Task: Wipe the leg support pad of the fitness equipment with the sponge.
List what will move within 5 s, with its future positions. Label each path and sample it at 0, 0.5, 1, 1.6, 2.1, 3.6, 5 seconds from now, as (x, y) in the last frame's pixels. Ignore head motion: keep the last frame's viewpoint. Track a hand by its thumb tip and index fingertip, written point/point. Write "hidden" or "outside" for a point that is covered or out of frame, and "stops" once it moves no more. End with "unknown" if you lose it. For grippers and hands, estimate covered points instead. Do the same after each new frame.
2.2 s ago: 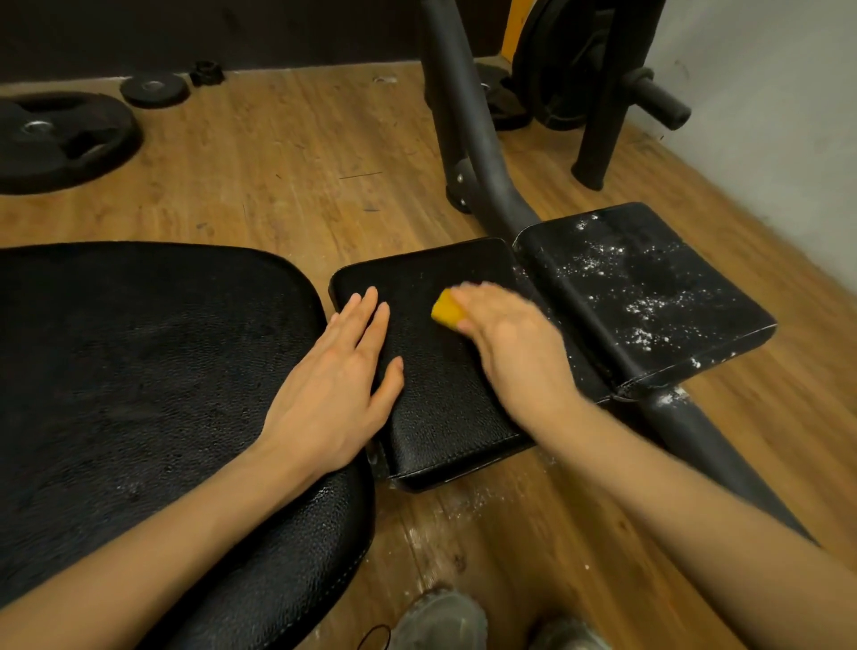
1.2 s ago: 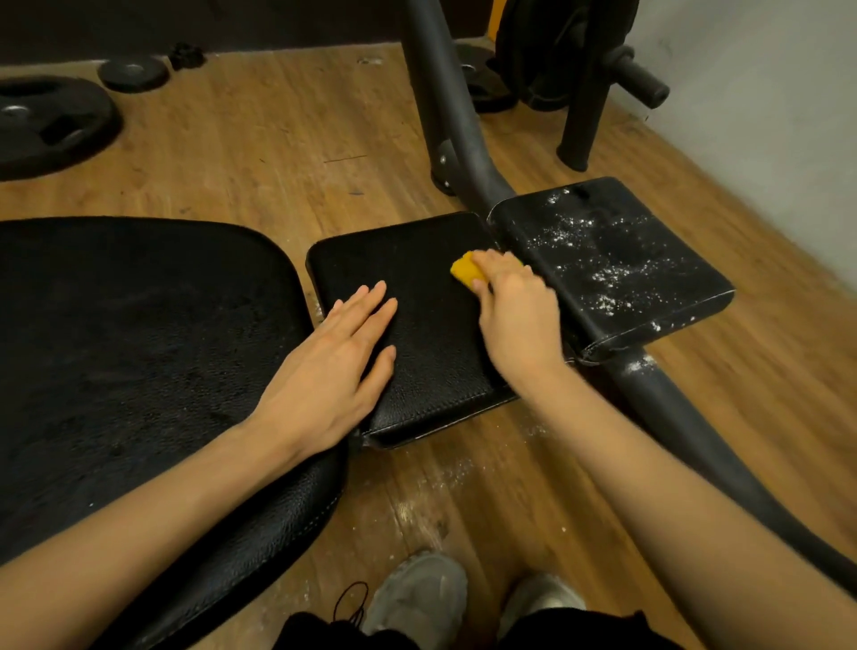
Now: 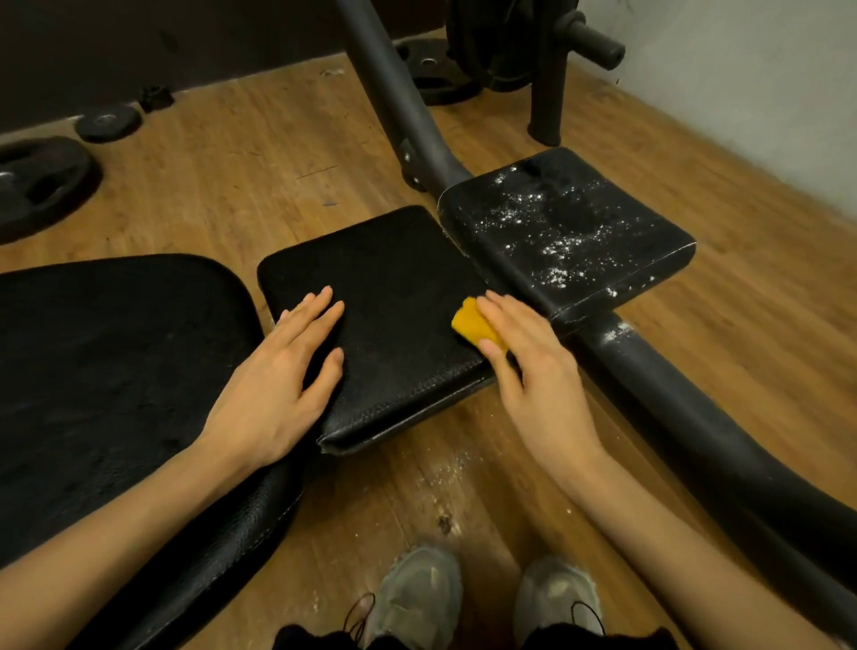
yellow sponge cloth with black trim: (475, 323) (414, 220) (405, 210) (442, 266) (504, 325) hidden (578, 302)
left hand: (344, 349)/(342, 292) (347, 347)/(348, 293) (350, 346)/(352, 293) (345, 344)/(344, 294) (399, 311)/(386, 255) (435, 278)/(421, 233) (532, 278)/(498, 224)
right hand: (486, 344)/(483, 299) (425, 227)/(417, 201) (424, 224)/(417, 214) (456, 273)/(449, 238) (510, 340)/(497, 290) (455, 222)/(429, 194) (568, 318)/(587, 285)

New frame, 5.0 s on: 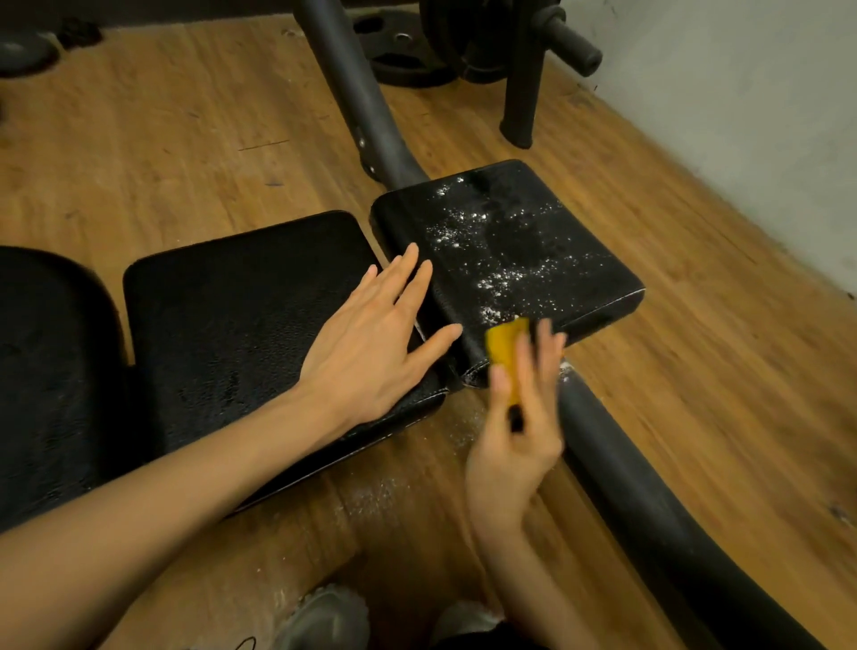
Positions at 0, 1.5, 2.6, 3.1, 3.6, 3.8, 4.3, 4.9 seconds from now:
yellow sponge cloth with black trim: (508, 351) (565, 292) (494, 289) (480, 263) (483, 286) (466, 288) (489, 234) (483, 275)
left hand: (456, 322)/(428, 249) (447, 318)/(431, 250) (440, 305)/(427, 232) (439, 306)/(426, 235) (426, 296)/(424, 235) (409, 271)/(401, 212) (407, 270)/(399, 209) (403, 268)/(396, 209)
right hand: (495, 370)/(520, 332) (573, 293)/(566, 285) (498, 288)/(491, 270) (484, 267)/(479, 245) (482, 306)/(468, 270) (476, 302)/(463, 271) (505, 248)/(494, 217) (477, 297)/(462, 288)

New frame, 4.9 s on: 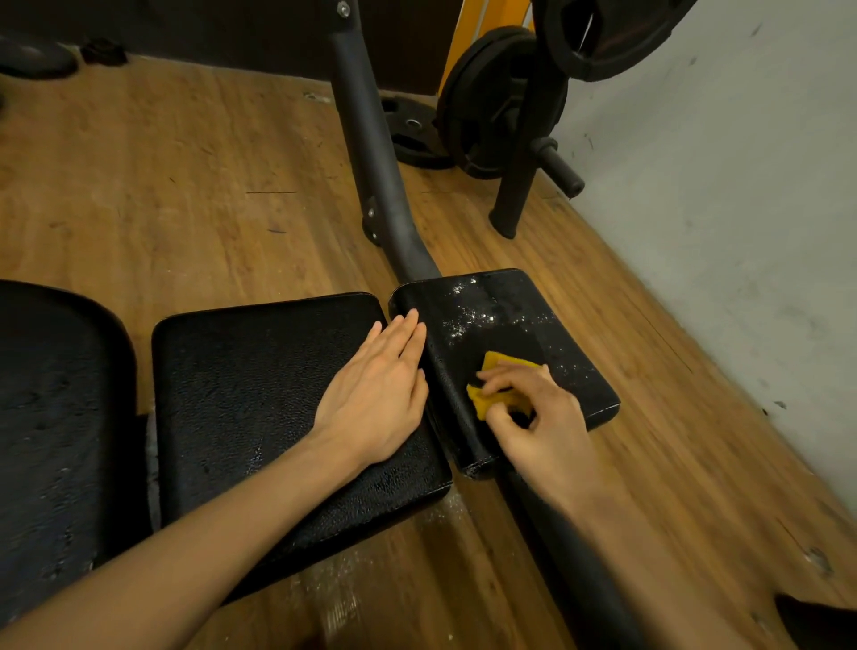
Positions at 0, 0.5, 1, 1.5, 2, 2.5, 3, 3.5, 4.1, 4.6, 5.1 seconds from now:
yellow sponge cloth with black trim: (498, 382) (459, 328) (435, 314) (472, 290) (435, 315) (416, 281) (452, 273) (436, 288) (521, 282) (509, 337) (508, 378)
left hand: (425, 362)/(424, 307) (426, 358)/(422, 305) (423, 359)/(421, 305) (424, 354)/(419, 302) (426, 354)/(421, 301) (426, 354)/(420, 303) (427, 357)/(421, 304) (440, 363)/(422, 304) (454, 373)/(426, 305) (488, 389)/(477, 326) (486, 391)/(477, 331)
right hand: (490, 401)/(478, 390) (458, 337)/(452, 305) (442, 326)/(437, 299) (469, 298)/(473, 276) (438, 333)/(429, 302) (422, 283)/(412, 265) (450, 271)/(446, 272) (434, 297)/(440, 271) (522, 290)/(530, 289) (505, 348)/(516, 321) (509, 392)/(518, 355)

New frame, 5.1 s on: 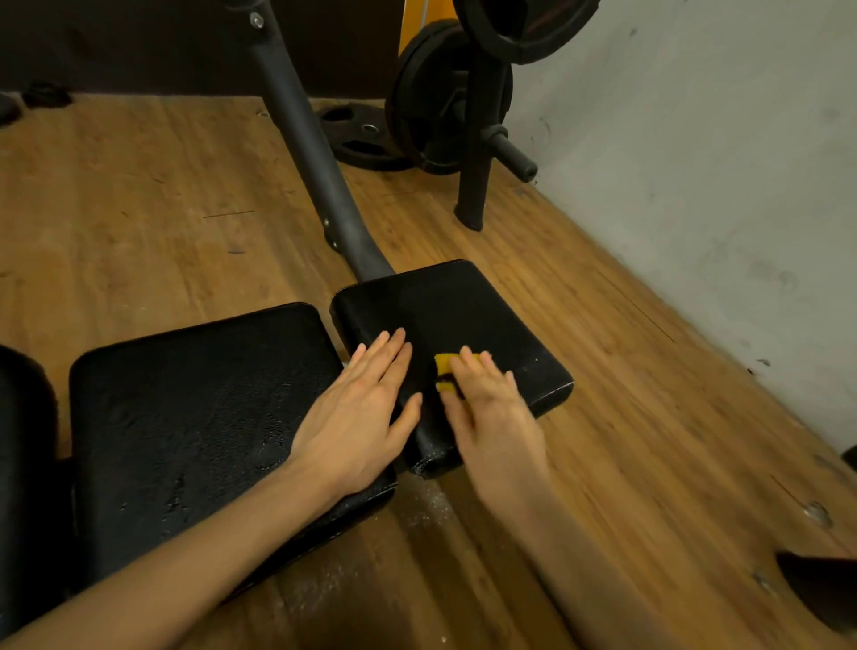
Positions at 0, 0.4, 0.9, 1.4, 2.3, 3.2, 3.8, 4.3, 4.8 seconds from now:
yellow sponge cloth with black trim: (447, 371) (463, 377) (536, 362) (554, 378) (467, 249) (466, 253) (525, 322) (538, 349) hidden
left hand: (423, 387)/(412, 327) (423, 388)/(414, 330) (422, 389)/(413, 333) (423, 389)/(415, 333) (424, 388)/(413, 329) (425, 384)/(412, 326) (420, 388)/(408, 335) (192, 383)/(226, 310) unknown
right hand: (448, 385)/(457, 346) (467, 393)/(476, 353) (532, 371)/(545, 339) (538, 388)/(568, 368) (467, 245)/(473, 257) (462, 247)/(474, 262) (519, 318)/(539, 331) (525, 356)/(528, 326) unknown

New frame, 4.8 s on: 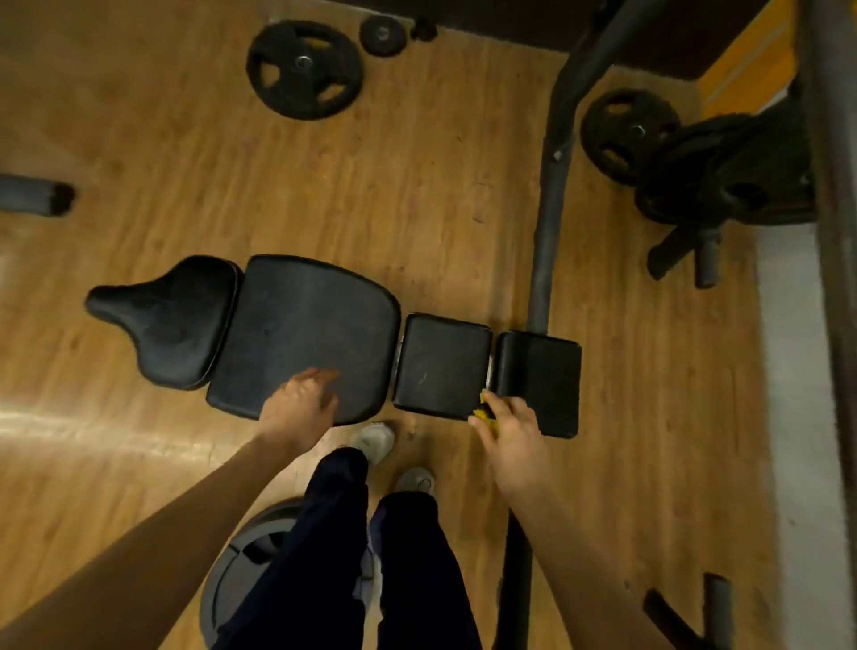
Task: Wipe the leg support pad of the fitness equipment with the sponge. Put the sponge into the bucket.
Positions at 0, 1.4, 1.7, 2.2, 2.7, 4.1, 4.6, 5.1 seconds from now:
yellow sponge cloth with black trim: (486, 413) outside outside outside outside outside outside outside
left hand: (331, 393)/(336, 370) outside outside outside outside outside outside outside
right hand: (476, 412)/(486, 389) outside outside outside outside outside outside outside

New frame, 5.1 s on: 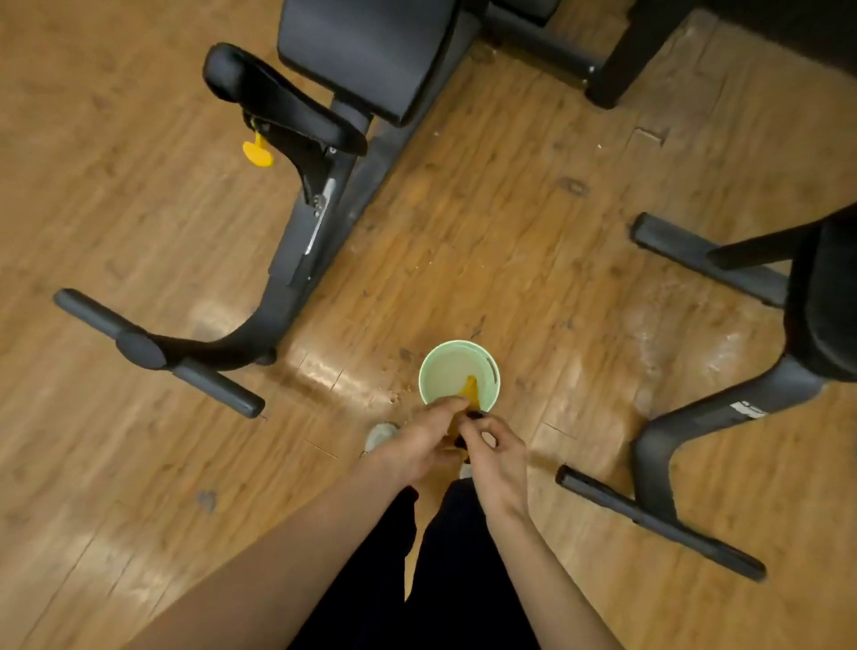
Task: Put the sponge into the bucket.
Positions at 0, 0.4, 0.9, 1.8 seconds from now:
yellow sponge cloth with black trim: (469, 410) (455, 400) (444, 404) (430, 388)
left hand: (468, 402)/(476, 410) (434, 419)/(455, 398) (423, 404)/(444, 396) (399, 384)/(418, 375)
right hand: (463, 418)/(459, 433) (469, 396)/(476, 397) (469, 402)/(465, 401) (446, 390)/(455, 385)

